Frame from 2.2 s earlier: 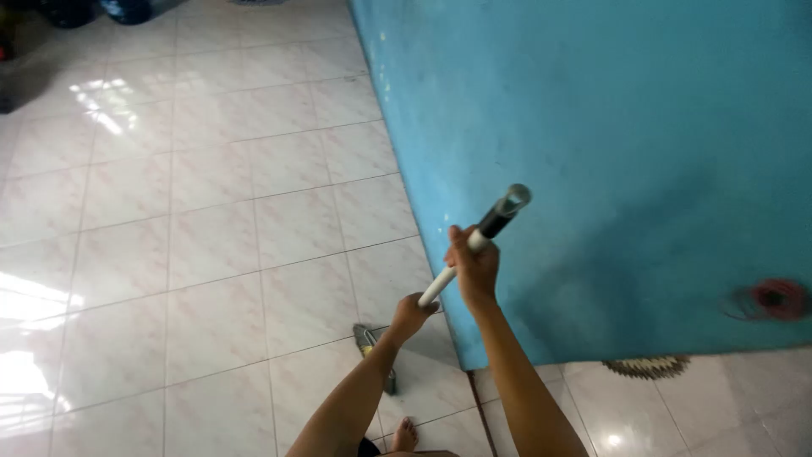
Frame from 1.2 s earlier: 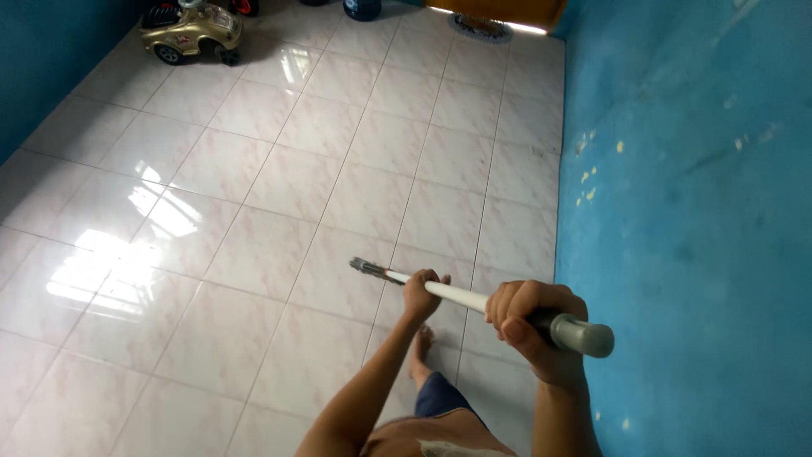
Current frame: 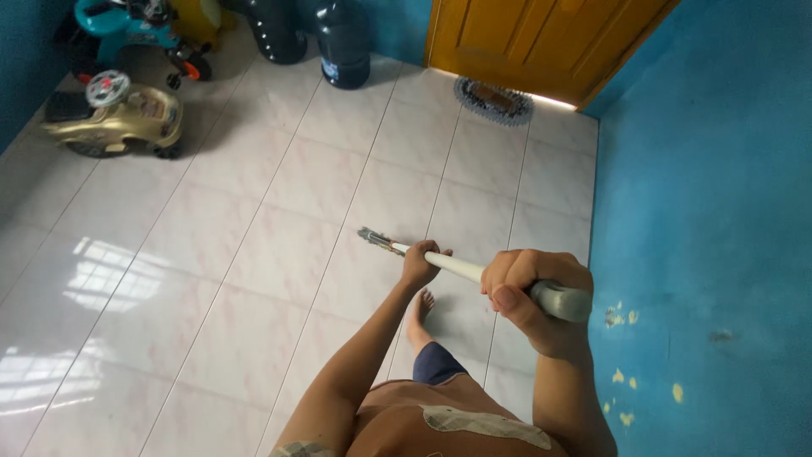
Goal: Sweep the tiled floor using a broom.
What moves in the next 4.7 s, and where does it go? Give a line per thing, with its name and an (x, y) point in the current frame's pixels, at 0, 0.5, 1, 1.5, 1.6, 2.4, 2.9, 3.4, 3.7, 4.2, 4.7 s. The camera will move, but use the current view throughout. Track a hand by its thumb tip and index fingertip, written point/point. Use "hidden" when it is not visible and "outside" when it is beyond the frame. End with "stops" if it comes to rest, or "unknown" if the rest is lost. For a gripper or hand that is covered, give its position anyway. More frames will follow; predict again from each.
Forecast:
broom with white handle: (433, 258) (456, 72) outside outside outside outside outside (626, 11) (645, 13) outside outside
left hand: (451, 252)/(434, 260) (463, 114)/(447, 124) outside outside/(462, 4) outside (508, 1)/(498, 3) (569, 20)/(558, 33) (613, 65)/(605, 76) (637, 55)/(626, 58) (684, 29)/(672, 42) (709, 43)/(697, 54)
right hand: (497, 289)/(516, 305) outside outside outside outside outside outside outside outside outside outside

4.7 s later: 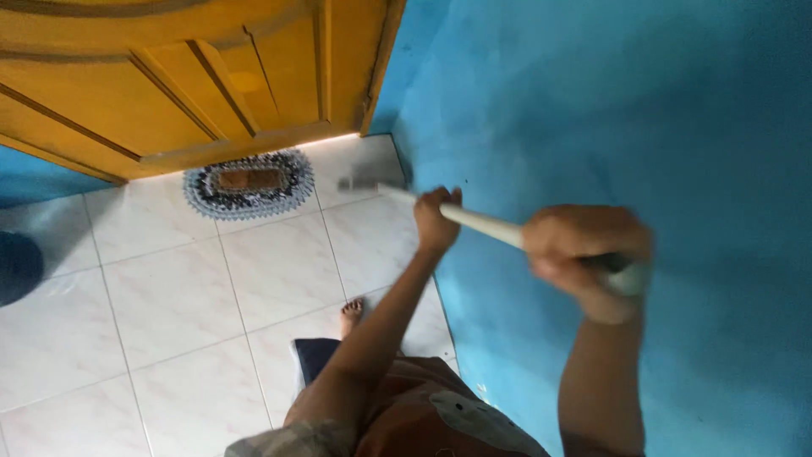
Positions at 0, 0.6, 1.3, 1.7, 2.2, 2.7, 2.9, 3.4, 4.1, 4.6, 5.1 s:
broom with white handle: (452, 212) (491, 302) (442, 417) (337, 442) outside outside outside outside outside outside outside
left hand: (459, 192)/(452, 207) (486, 269)/(485, 283) (435, 337)/(429, 350) (357, 361)/(352, 365) (177, 414)/(156, 423) outside outside outside outside outside outside
right hand: (543, 251)/(567, 275) (663, 365)/(673, 387) outside outside outside outside outside outside unknown

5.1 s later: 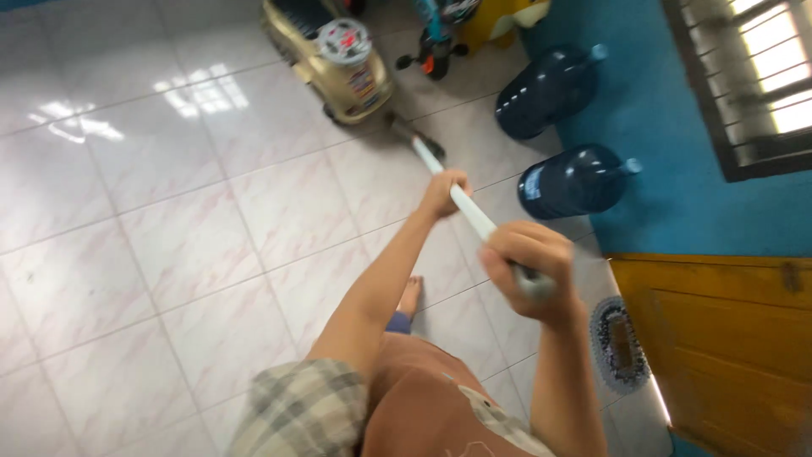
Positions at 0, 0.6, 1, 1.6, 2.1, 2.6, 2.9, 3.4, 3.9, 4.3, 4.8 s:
broom with white handle: (458, 194) (276, 183) (112, 110) outside outside outside outside outside outside outside outside
left hand: (470, 191)/(462, 193) (338, 177)/(328, 181) (235, 130)/(230, 134) (158, 34)/(154, 36) outside outside outside outside outside outside outside
right hand: (487, 248)/(497, 262) (216, 255)/(239, 275) outside outside outside outside outside outside outside unknown

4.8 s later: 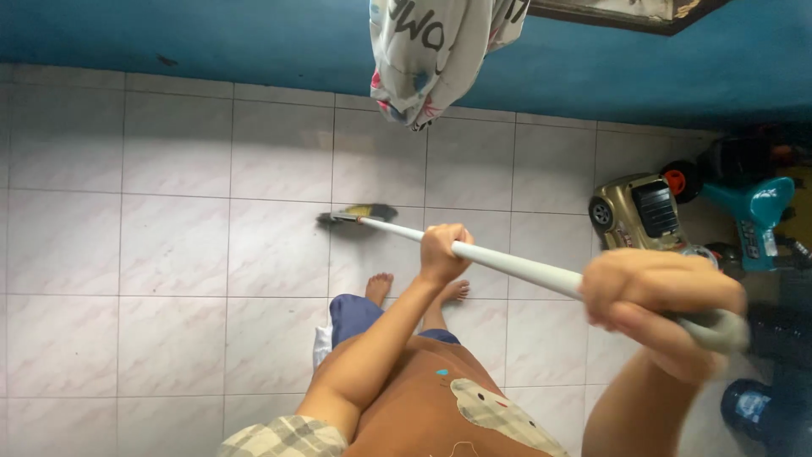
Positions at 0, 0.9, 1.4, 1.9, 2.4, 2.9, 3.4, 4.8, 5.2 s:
broom with white handle: (462, 249) (610, 295) (621, 450) (654, 441) outside outside outside outside outside
left hand: (471, 230)/(457, 244) (618, 307)/(596, 290) (610, 435)/(578, 429) (637, 422)/(616, 406) outside outside outside outside outside
right hand: (621, 309)/(636, 341) (690, 424)/(687, 432) outside outside outside outside outside outside outside

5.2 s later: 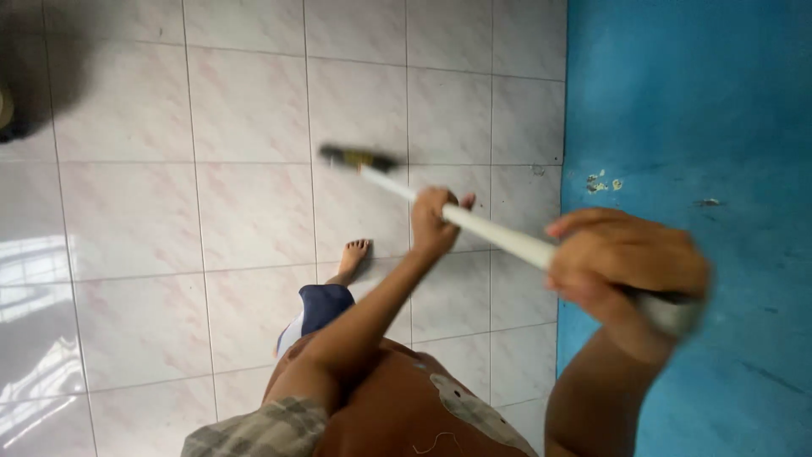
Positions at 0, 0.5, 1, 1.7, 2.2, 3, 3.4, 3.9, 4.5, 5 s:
broom with white handle: (452, 213) (524, 110) (670, 235) (729, 275) (750, 185) (760, 312) (745, 337) (645, 413) (548, 390) (433, 403)
left hand: (478, 200)/(454, 212) (527, 105)/(513, 111) (631, 216)/(613, 237) (682, 260)/(660, 272) (707, 189)/(698, 181) (711, 281)/(698, 288) (699, 288)/(688, 296) (601, 354)/(598, 359) (522, 324)/(518, 327) (428, 321)/(411, 330)
right hand: (582, 260)/(583, 292) (568, 163)/(575, 161) outside outside outside outside outside outside outside outside

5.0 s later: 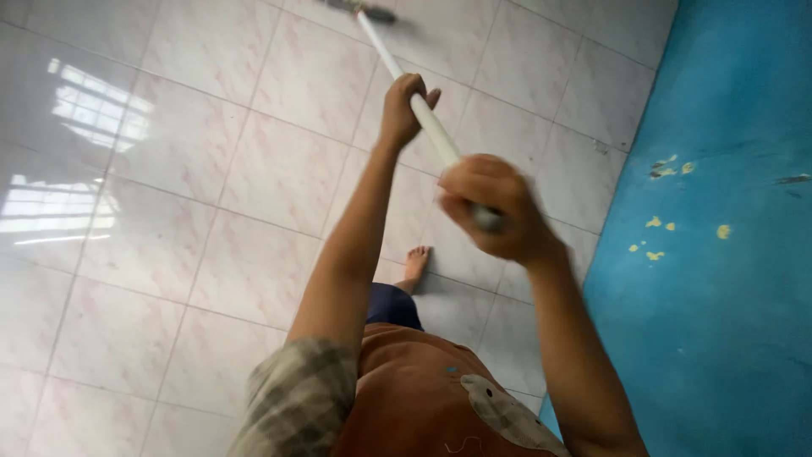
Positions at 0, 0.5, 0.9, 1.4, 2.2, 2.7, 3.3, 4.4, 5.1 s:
broom with white handle: (417, 104) (304, 285) (138, 146) outside outside outside outside outside outside
left hand: (439, 93)/(418, 97) (367, 234)/(354, 260) (227, 131)/(217, 140) (32, 84)/(26, 111) outside outside outside outside outside
right hand: (439, 198)/(448, 195) outside (26, 237)/(49, 248) outside outside outside outside unknown

